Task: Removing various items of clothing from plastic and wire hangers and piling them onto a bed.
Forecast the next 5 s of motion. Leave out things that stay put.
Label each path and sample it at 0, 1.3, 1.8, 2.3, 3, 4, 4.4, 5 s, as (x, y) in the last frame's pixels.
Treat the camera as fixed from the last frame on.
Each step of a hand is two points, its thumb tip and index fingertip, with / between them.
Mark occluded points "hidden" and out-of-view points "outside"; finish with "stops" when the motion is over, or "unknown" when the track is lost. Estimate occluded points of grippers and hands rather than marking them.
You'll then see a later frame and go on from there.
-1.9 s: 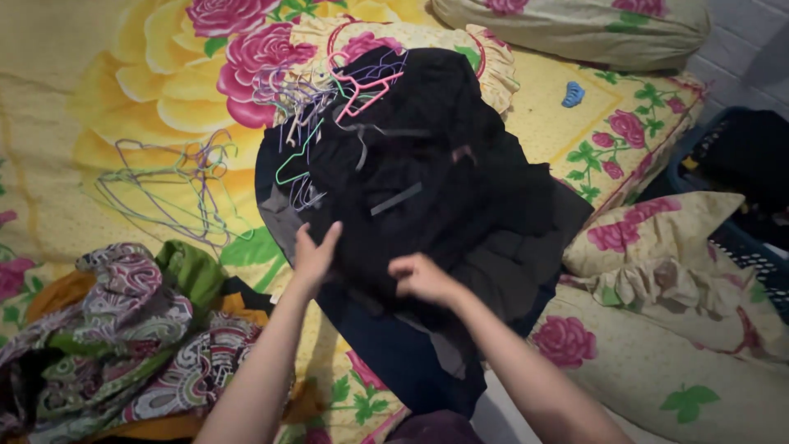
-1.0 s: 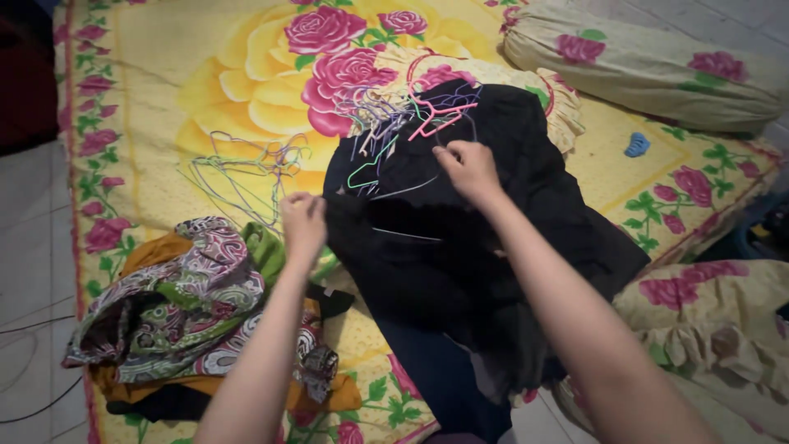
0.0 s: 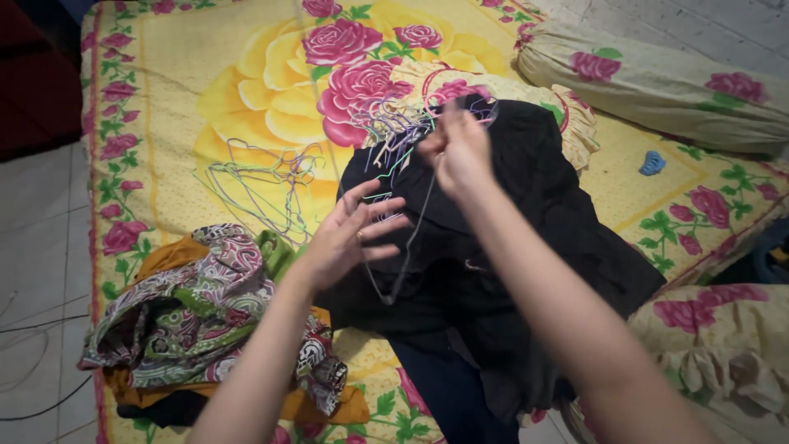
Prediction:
black garment with pink patch: (401, 290) (379, 279) (396, 279) (311, 288) (189, 302) (186, 272) stops
large black garment: (512, 160) (512, 160) (512, 160) (478, 176) (481, 175) (420, 288) (373, 257) (289, 303)
pink plastic hanger: (458, 131) (458, 131) (458, 131) (458, 131) (458, 131) (442, 226) (434, 191) (470, 201)
left hand: (367, 208)/(383, 185) (337, 273)/(330, 250) (362, 230)/(344, 206) unknown
right hand: (455, 101)/(446, 120) (421, 276)/(414, 259) (375, 213)/(375, 206) (432, 231)/(446, 215) (442, 232)/(439, 225) (428, 206)/(472, 168) (476, 139)/(468, 164) (473, 128)/(457, 165)

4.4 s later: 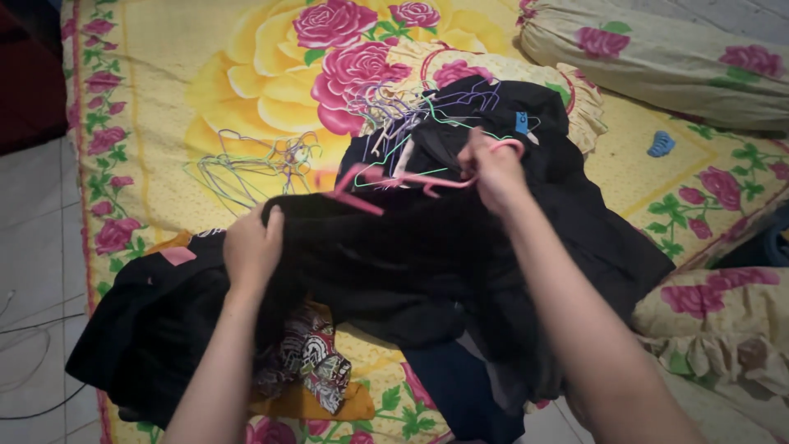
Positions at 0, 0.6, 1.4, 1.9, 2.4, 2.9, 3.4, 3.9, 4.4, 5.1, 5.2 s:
large black garment: (370, 259) (285, 311) (179, 359) stops
pink plastic hanger: (432, 185) (470, 194) (284, 194) (252, 165) (300, 202) stops
green wire hanger: (425, 154) (425, 154) (425, 154) (425, 154) (436, 170) (464, 295) (514, 344) (530, 236) (491, 244) (489, 273) (366, 230)
dark gray garment: (444, 148) (444, 148) (444, 148) (458, 159) (471, 191) (491, 290) (552, 362) (543, 280) (487, 260) (493, 329) (493, 329)
left hand: (281, 208)/(274, 203) (128, 272)/(163, 249) (305, 223)/(292, 217) (272, 178)/(273, 176) (313, 222)/(316, 218) (401, 262)/(401, 267) (410, 277)/(406, 272) (449, 226)/(421, 216) (321, 245)/(322, 228) (374, 268)/(356, 226) (342, 235)/(334, 207)
right hand: (473, 130)/(466, 157) (470, 118)/(454, 158) (340, 137)/(335, 164) (421, 196)/(428, 173) (436, 204)/(436, 202) (440, 275)/(445, 264) (456, 232)/(453, 235) (434, 159)/(443, 167) (515, 162)/(516, 178) (500, 142)/(488, 147) (433, 212)/(427, 194)

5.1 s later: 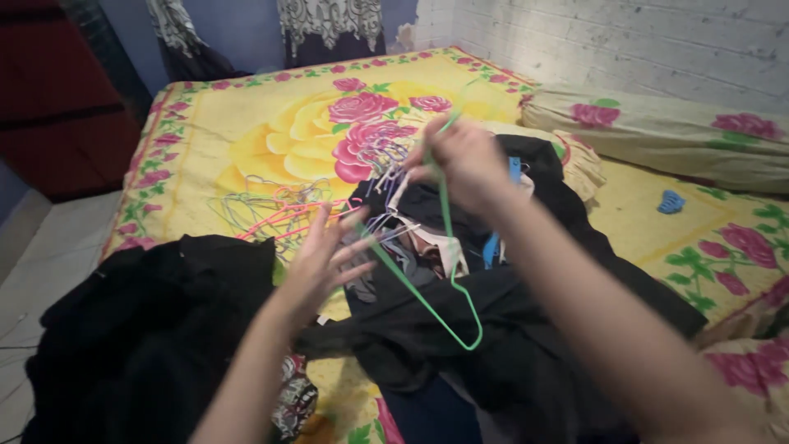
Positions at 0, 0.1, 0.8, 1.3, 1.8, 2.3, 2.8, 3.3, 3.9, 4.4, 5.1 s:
green wire hanger: (432, 241) (331, 199) (289, 217) (289, 217) (289, 217) (289, 217) (289, 217) (289, 217) (289, 217) (289, 217) hidden
dark gray garment: (456, 339) (456, 339) (456, 339) (448, 308) (475, 307) (300, 246) (212, 296) (213, 306) stops
black underwear with blue waistband: (475, 210) (475, 210) (475, 210) (475, 210) (475, 210) (475, 210) (469, 197) (462, 230) (466, 262) (408, 279) (409, 300)
gray wire hanger: (477, 199) (477, 199) (477, 199) (477, 199) (477, 199) (477, 199) (477, 199) (467, 210) (453, 226) (458, 229) (447, 156)
left hand: (332, 230)/(327, 203) (309, 197)/(309, 180) (285, 244)/(285, 243) (309, 258)/(314, 256) (461, 326)/(433, 256) (231, 223)/(230, 221) (185, 306)/(152, 268) (427, 245)/(399, 230) (418, 234)/(408, 236) (321, 253)/(314, 253) (365, 276)/(366, 238)
right hand: (434, 120)/(429, 130) (384, 181)/(384, 173) (330, 210)/(330, 214) (408, 315)/(407, 275) (460, 276)/(458, 259) (455, 219)/(457, 210) (446, 237)/(458, 198) (444, 284)/(436, 272) (461, 205)/(467, 193) (482, 217)/(473, 217) (455, 152)/(455, 150)

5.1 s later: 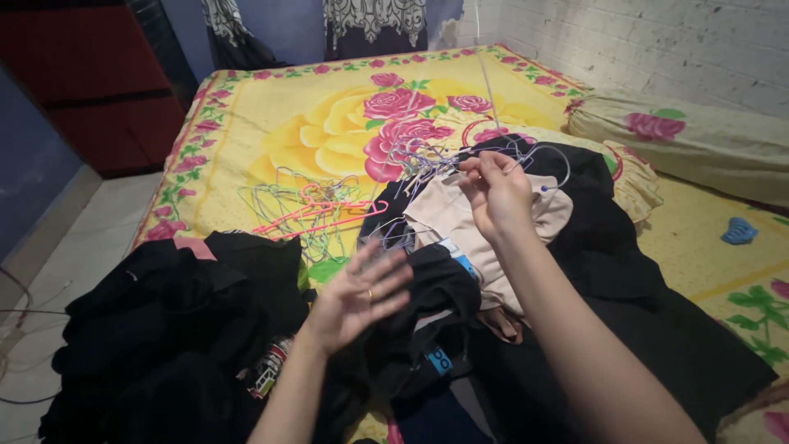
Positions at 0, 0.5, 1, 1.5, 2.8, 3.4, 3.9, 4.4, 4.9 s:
black underwear with blue waistband: (413, 321) (413, 321) (402, 289) (404, 315) (185, 290) (219, 269) (234, 277) (224, 275) (224, 275)
gray wire hanger: (475, 160) (416, 223) (310, 201) hidden hidden hidden hidden hidden hidden
pale beige underwear: (475, 228) (475, 228) (475, 228) (475, 228) (475, 228) (475, 228) (499, 222) (497, 260) (504, 283)
gray wire hanger: hidden hidden hidden hidden hidden (398, 230) (414, 234) (455, 228) (474, 253)
left hand: (375, 286)/(381, 244) (358, 265)/(378, 262) (389, 341)/(370, 310) (394, 364)/(388, 361) (152, 289)/(107, 253) (208, 315)/(196, 274) (190, 319)/(180, 285) (431, 269)/(405, 250) (438, 276)/(435, 273)
right hand: (484, 157)/(484, 155) (392, 244)/(395, 237) (344, 205)/(341, 197) (334, 244)/(351, 218) (251, 214)/(253, 181) (251, 326)/(236, 281) (472, 236)/(469, 226) (479, 314)/(474, 303) (470, 231)/(470, 228)

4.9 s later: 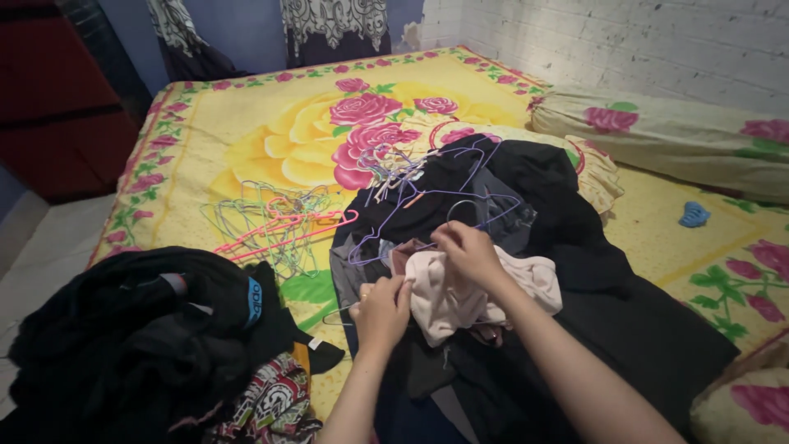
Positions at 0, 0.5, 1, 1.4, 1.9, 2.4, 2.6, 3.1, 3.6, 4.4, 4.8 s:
pale beige underwear: (475, 290) (417, 295) (344, 329) (390, 386) (202, 338) (160, 285) (172, 289) (174, 285) (176, 289) (134, 313) (134, 313)
gray wire hanger: (444, 259) (464, 233) (555, 220) (475, 189) (292, 171) (278, 198) (288, 246) (288, 246) (288, 246) hidden hidden
brown bra: (404, 257) (404, 257) (404, 257) (404, 257) (404, 257) (404, 257) (404, 257) (404, 257) (404, 257) (409, 313) (381, 317)
purple wire hanger: (432, 216) (432, 216) (432, 216) (432, 216) (432, 216) (432, 216) (432, 216) (432, 216) (448, 206) (504, 272) (524, 284)
purple wire hanger: hidden hidden hidden hidden hidden hidden (462, 160) (462, 160) (462, 160) (493, 175) (506, 204)
gray underwear: (505, 216) (505, 216) (505, 216) (505, 216) (505, 216) (505, 216) (505, 216) (505, 216) (505, 216) (434, 223) (446, 239)
left hand: (409, 286)/(406, 282) (284, 247)/(290, 249) (213, 282)/(227, 280) (377, 422)/(357, 350) (164, 314)/(188, 311) (126, 293)/(141, 260) (143, 288)/(156, 260) (147, 289)/(151, 259) (146, 304)/(149, 267) (422, 322)/(400, 290) (317, 278)/(316, 275)
right hand: (439, 236)/(438, 233) (463, 231)/(476, 216) (551, 171)/(561, 170) (515, 159)/(520, 155) (359, 158)/(363, 148) (303, 174)/(312, 159) (294, 199)/(292, 168) (300, 240)/(307, 216) (411, 214)/(427, 183) (469, 198)/(472, 191) (495, 201)/(498, 198)

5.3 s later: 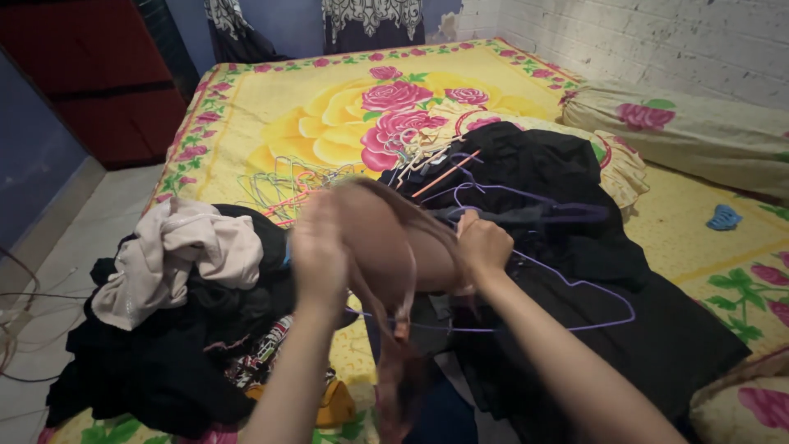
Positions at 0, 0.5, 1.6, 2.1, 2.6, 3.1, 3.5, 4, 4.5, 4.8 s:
brown bra: (382, 253) (176, 218) (300, 302) (300, 302) (300, 302) (300, 302) (300, 302) (300, 302) (300, 302) (319, 272)
purple wire hanger: (505, 290) (502, 275) (509, 290) (657, 242) (541, 224) (414, 224) (351, 158) (308, 191) stops
purple wire hanger: (518, 203) (497, 215) (446, 289) (464, 227) (484, 258) (484, 258) (484, 258) (484, 258) (484, 258) (478, 266)
gray underwear: (518, 220) (460, 227) stops
left hand: (335, 206)/(345, 199) (44, 186)/(57, 181) (433, 291)/(437, 281) (420, 233)/(426, 231) (365, 211)/(383, 199) (252, 194)/(264, 195) (177, 216)/(176, 206) (235, 245)/(216, 219) (247, 253)/(229, 225) (332, 272)/(329, 258)
right hand: (469, 217)/(475, 229) (488, 214)/(496, 216) (486, 212)/(477, 213) (568, 137)/(553, 142) (552, 139)/(561, 145) (488, 226)/(477, 230) (409, 171)/(399, 181) (354, 200)/(356, 192) (404, 229)/(425, 207) (438, 259)/(456, 243)

